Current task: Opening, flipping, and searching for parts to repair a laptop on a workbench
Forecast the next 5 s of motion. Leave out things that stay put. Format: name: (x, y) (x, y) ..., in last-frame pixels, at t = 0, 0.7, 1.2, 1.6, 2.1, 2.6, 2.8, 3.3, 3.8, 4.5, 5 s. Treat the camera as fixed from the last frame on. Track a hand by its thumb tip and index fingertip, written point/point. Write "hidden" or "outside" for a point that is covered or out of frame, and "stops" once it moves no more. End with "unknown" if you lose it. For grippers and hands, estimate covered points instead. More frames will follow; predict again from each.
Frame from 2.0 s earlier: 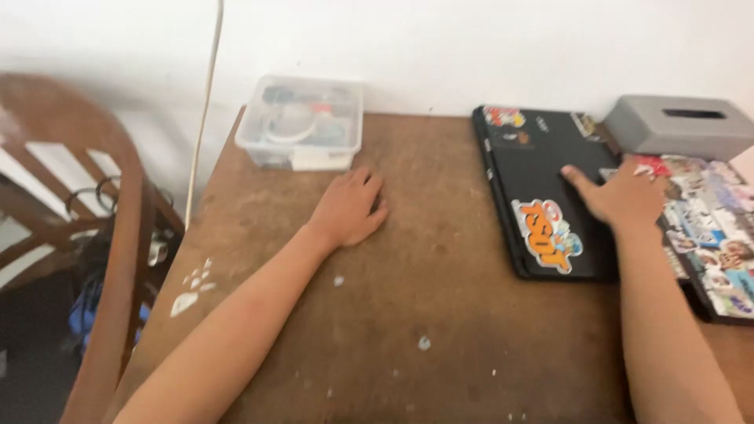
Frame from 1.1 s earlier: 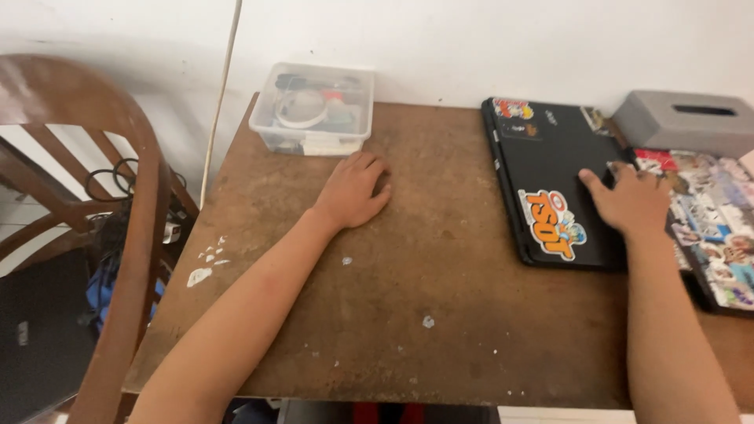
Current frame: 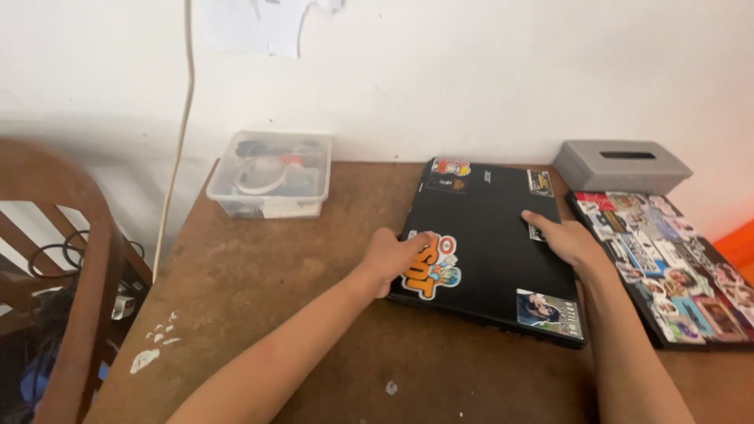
black Acer laptop: (485, 241) (487, 145) (409, 195) (432, 251) (442, 276) (448, 289) (446, 294) (442, 296) (441, 295) (436, 298) (447, 284)
left hand: (439, 236)/(412, 243) (365, 136)/(353, 119) (284, 138)/(286, 121) (342, 198)/(335, 193) (354, 206)/(339, 188) (355, 221)/(351, 205) (354, 224)/(358, 223) (346, 233)/(347, 236) (310, 257)/(317, 242) (308, 293)/(308, 235) (318, 301)/(313, 237)
right hand: (502, 217)/(541, 240) (546, 198)/(560, 168) (632, 184)/(566, 162) (518, 225)/(506, 236) (541, 254)/(561, 282) (543, 269)/(563, 301) (542, 275)/(574, 298) (532, 275)/(575, 307) (486, 265)/(503, 244) (397, 377)/(376, 297) (410, 342)/(396, 317)

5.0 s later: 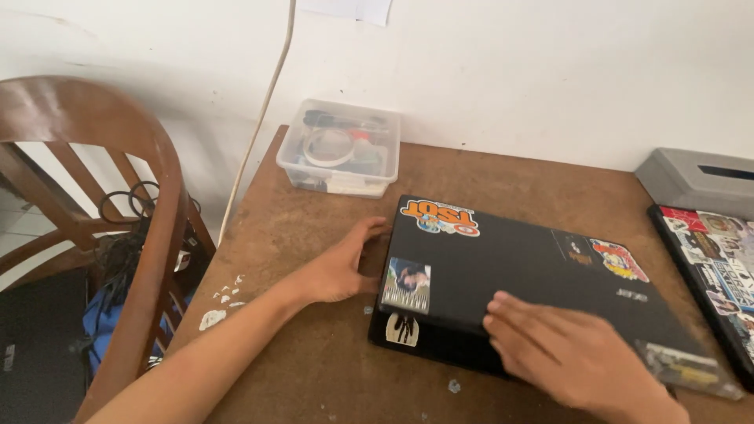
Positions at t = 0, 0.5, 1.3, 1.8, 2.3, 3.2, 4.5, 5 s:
black Acer laptop: (536, 292) (544, 257) (531, 233) (530, 231) (529, 237) stops
left hand: (391, 289)/(386, 219) (392, 288)/(400, 237) (392, 288)/(401, 238) (392, 289)/(402, 239) (406, 252)/(398, 217) (455, 277)/(457, 229) (405, 235)/(401, 204) (431, 216)/(425, 185)
right hand: (499, 351)/(488, 321) (556, 151)/(554, 136) (535, 62)/(531, 59) (538, 70)/(536, 49) (626, 221)/(629, 223) (608, 276)/(614, 227) (653, 251)/(691, 234) (633, 224)/(644, 207)

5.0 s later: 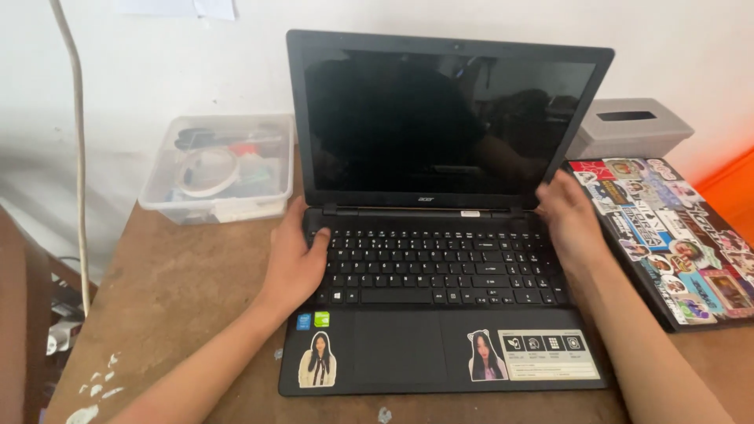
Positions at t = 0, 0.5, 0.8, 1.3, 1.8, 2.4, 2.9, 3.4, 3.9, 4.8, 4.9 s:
black Acer laptop: (431, 227) (432, 223) (430, 224) (430, 238) (444, 265) (453, 286) (445, 298) (441, 301) (442, 298) (495, 196) (490, 201)
left hand: (328, 227)/(317, 193) (328, 190)/(314, 168) (310, 199)/(319, 171) (317, 198)/(317, 192) (298, 218)/(318, 197) (308, 235)/(299, 226) (309, 260)/(294, 246) (309, 267)/(299, 275) (329, 264)/(320, 265) (305, 211)/(307, 174) (312, 212)/(311, 184)
right hand: (538, 188)/(547, 168) (590, 148)/(555, 130) (593, 146)/(559, 127) (579, 151)/(522, 133) (592, 198)/(580, 212) (570, 238)/(587, 241) (563, 256)/(589, 256) (557, 262)/(557, 264) (536, 243)/(552, 274) (741, 192)/(654, 196) (739, 193)/(644, 205)

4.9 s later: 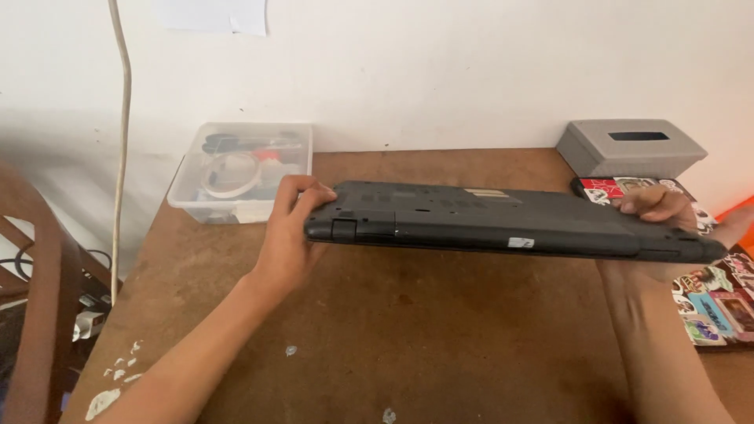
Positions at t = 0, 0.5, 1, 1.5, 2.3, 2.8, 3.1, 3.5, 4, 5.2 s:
black Acer laptop: (501, 218) (488, 226) (490, 232) (461, 259) (460, 267) (459, 267) (458, 266) (443, 265) (449, 268) (451, 243)
left hand: (332, 221)/(333, 194) (334, 224)/(334, 203) (328, 226)/(336, 207) (314, 264)/(334, 252) (303, 283)/(354, 253) (374, 324)/(367, 309) (378, 321)/(367, 313) (362, 325)/(356, 316) (340, 322)/(340, 300) (307, 232)/(302, 206)
right hand: (742, 222)/(650, 230) (719, 208)/(638, 236) (706, 212)/(631, 236) (564, 249)/(560, 240) (555, 256)/(548, 243) (557, 256)/(550, 252) (555, 258)/(545, 252) (546, 282)/(534, 258) (560, 298)/(547, 267) (578, 294)/(590, 224)

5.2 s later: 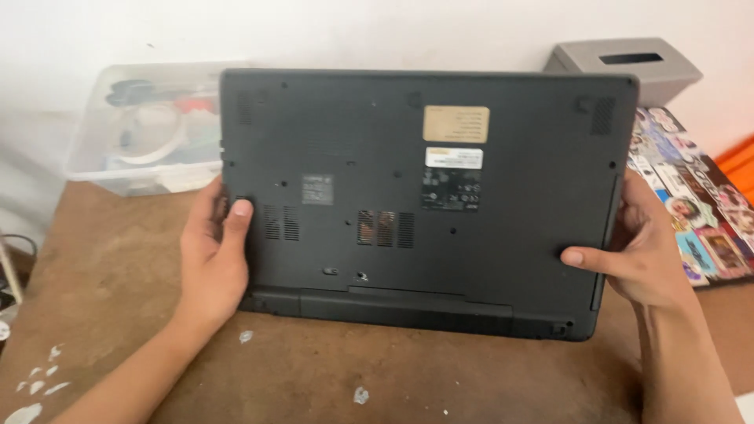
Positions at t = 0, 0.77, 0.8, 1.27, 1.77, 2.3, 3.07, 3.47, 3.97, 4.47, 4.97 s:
black Acer laptop: (422, 203) (422, 197) (422, 197) (396, 227) (426, 216) (421, 224) (419, 227) (426, 237) (425, 248) (405, 251) (409, 250)
left hand: (241, 203)/(236, 169) (216, 219)/(216, 184) (216, 220)/(215, 185) (211, 249)/(229, 217) (238, 216)/(243, 209) (231, 219)/(246, 214) (230, 222)/(242, 214) (209, 253)/(219, 216) (202, 265)/(213, 224) (188, 233)/(199, 205) (201, 233)/(207, 202)
right hand: (567, 252)/(583, 169) (551, 224)/(580, 157) (551, 224)/(580, 159) unknown

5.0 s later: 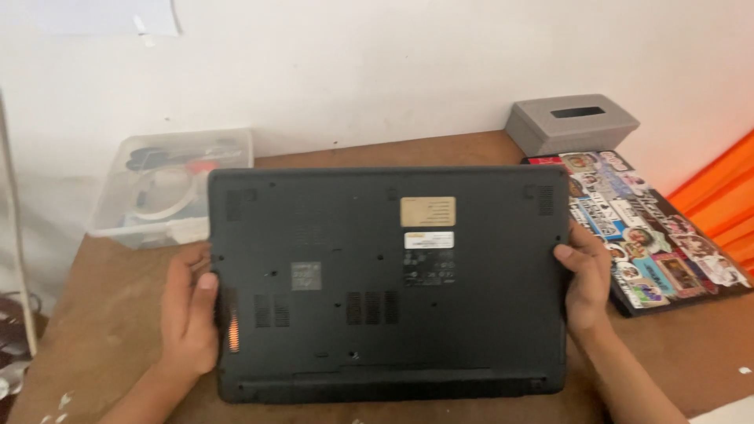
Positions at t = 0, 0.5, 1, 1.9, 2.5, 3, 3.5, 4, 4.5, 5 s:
black Acer laptop: (390, 285) (410, 301) (356, 320) (282, 356) stops
clear plastic box of supplies: (168, 188) (168, 188) (168, 188) (168, 188) (217, 184) (334, 277) (387, 310) (373, 317) (364, 316) (358, 327)
clear plastic box lid: (166, 178) (166, 178) (166, 178) (166, 178) (216, 172) (335, 272) (391, 306) (378, 313) (371, 293) (519, 146)
left hand: (206, 278)/(212, 251) (266, 297)/(273, 286) (265, 302)/(234, 332) (90, 224)/(98, 249) (151, 230)/(149, 241) (186, 233)/(206, 276) (237, 223)/(276, 215) (273, 300)/(305, 226) (290, 260)/(314, 233) (253, 283)/(266, 283)
right hand: (560, 253)/(542, 234) (568, 235)/(556, 217) (486, 265)/(505, 257) (291, 216)/(325, 218) (290, 170)/(310, 166) (409, 285)/(418, 302) (329, 224)/(328, 221) (298, 225)/(306, 232) (321, 181)/(332, 189) (584, 71)/(579, 91)

